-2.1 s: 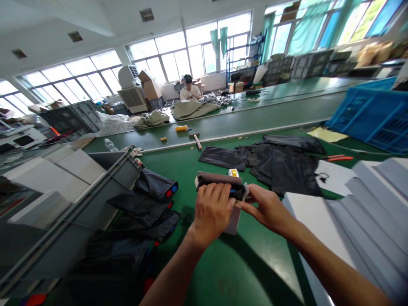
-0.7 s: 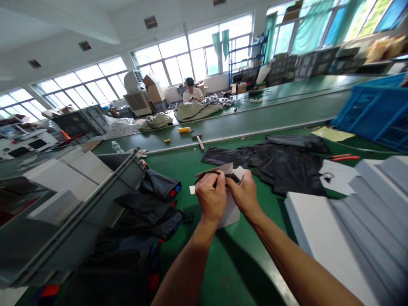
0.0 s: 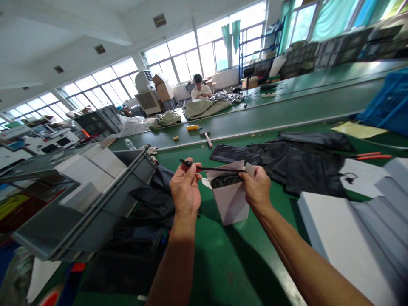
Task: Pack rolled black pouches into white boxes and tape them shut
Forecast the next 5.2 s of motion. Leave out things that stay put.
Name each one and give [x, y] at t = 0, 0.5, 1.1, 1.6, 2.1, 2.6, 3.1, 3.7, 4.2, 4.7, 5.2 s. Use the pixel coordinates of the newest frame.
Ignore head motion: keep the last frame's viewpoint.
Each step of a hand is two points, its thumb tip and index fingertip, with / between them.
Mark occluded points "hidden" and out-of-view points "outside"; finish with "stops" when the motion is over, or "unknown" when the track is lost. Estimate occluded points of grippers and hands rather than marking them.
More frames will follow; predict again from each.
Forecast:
black drawstring pouch: [226, 180] [225, 179] [226, 177] [225, 177] [224, 176] [224, 175] stops
left hand: [195, 165]/[189, 160] [209, 175]/[202, 167] [213, 177]/[212, 174] [212, 176]/[208, 179] [208, 178]/[210, 180] [210, 176]/[210, 172] [203, 174]/[207, 178] [208, 175]/[209, 175] [209, 179]/[210, 180] [207, 176]/[210, 172] [206, 174]/[207, 181]
right hand: [241, 172]/[246, 169] [240, 172]/[243, 169] [238, 169]/[242, 168] [237, 167]/[241, 167] [237, 168]/[241, 167] [237, 167]/[241, 167] stops

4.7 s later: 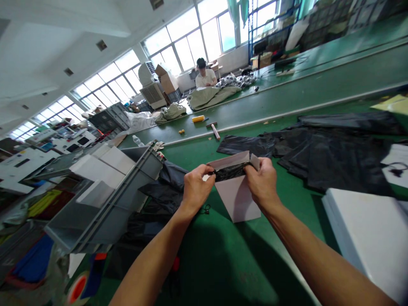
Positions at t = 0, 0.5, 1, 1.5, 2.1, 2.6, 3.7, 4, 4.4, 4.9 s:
white cardboard box: [239, 195] [238, 194] [239, 196] [238, 199] [238, 202] [238, 199] [237, 195] [234, 192] [233, 188] [233, 188]
left hand: [212, 175]/[215, 171] [211, 173]/[212, 181] [211, 174]/[214, 181] [213, 172]/[215, 177] [210, 173]/[209, 182] [213, 176]/[208, 168] [218, 172]/[215, 159] [217, 170]/[218, 165] [205, 170]/[216, 166] [215, 167]/[216, 165]
right hand: [245, 162]/[251, 162] [244, 162]/[250, 162] [245, 163]/[252, 163] [248, 166]/[258, 166] [248, 169]/[256, 169] [248, 168]/[256, 168] [254, 160]/[245, 162] [241, 164]/[238, 160] [249, 161]/[240, 160] [238, 163]/[240, 160]

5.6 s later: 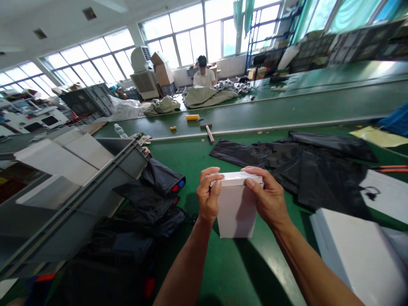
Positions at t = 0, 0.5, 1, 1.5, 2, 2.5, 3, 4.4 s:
white cardboard box: [236, 207] [234, 204] [233, 198] [234, 191] [222, 177] [220, 179] stops
left hand: [218, 183]/[223, 180] [228, 185]/[224, 179] [231, 181]/[224, 176] [228, 186]/[224, 184] [217, 182]/[215, 186] [214, 177]/[211, 180] stops
right hand: [247, 181]/[247, 173] [248, 181]/[247, 179] [242, 180]/[242, 175] [246, 181]/[244, 182] [234, 174]/[235, 179] [259, 177]/[257, 181] [255, 175]/[253, 178] [234, 179]/[236, 190]

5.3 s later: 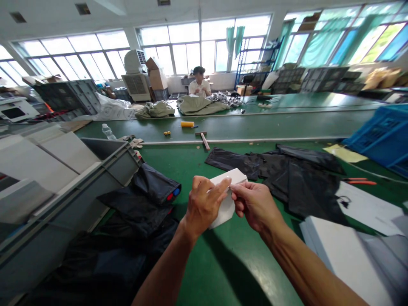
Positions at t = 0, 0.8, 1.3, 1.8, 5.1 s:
white cardboard box: [226, 197] [224, 197] [225, 196] [232, 203] hidden
left hand: [225, 193]/[228, 182] [221, 192]/[230, 176] [230, 190]/[230, 177] [239, 202]/[229, 187] [236, 225]/[232, 223]
right hand: [229, 185]/[235, 195] [229, 184]/[233, 195] [222, 190]/[234, 200] [234, 204]/[231, 192] unknown

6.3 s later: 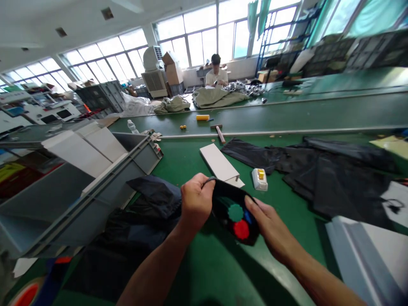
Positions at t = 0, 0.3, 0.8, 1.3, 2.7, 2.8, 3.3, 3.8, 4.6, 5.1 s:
black drawstring pouch: [234, 212] [254, 247] [278, 292] [236, 260] [245, 261] [247, 263] [250, 262] [246, 257] [248, 257] [245, 253]
left hand: [212, 180]/[212, 191] [239, 215]/[231, 229] [245, 247]/[233, 266] [202, 239]/[200, 233] unknown
right hand: [245, 199]/[236, 204] [266, 211]/[267, 236] [282, 230]/[292, 246] [284, 246]/[283, 249] [278, 240]/[279, 230] [279, 240]/[280, 232] [276, 240]/[275, 233] [274, 242]/[273, 229] [281, 248]/[290, 260] [286, 256]/[294, 269]

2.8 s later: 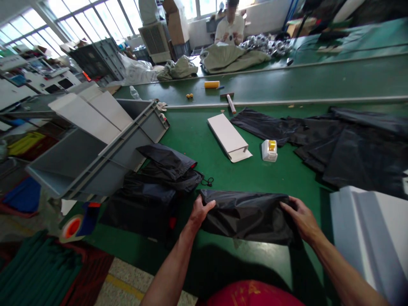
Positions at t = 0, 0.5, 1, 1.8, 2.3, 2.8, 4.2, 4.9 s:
black drawstring pouch: [247, 217] [250, 216] [247, 213] [249, 213] [246, 209] [246, 208] [242, 204] [243, 200]
left hand: [215, 201]/[212, 194] [213, 197]/[210, 193] [211, 197]/[209, 194] [235, 208]/[227, 188] [246, 220]/[241, 195] [247, 219]/[236, 189] unknown
right hand: [280, 202]/[282, 197] [277, 202]/[277, 197] [275, 203]/[275, 194] [281, 208]/[287, 218] [285, 214]/[289, 224] [283, 227]/[286, 235] [215, 186]/[222, 184] [217, 182]/[225, 183]

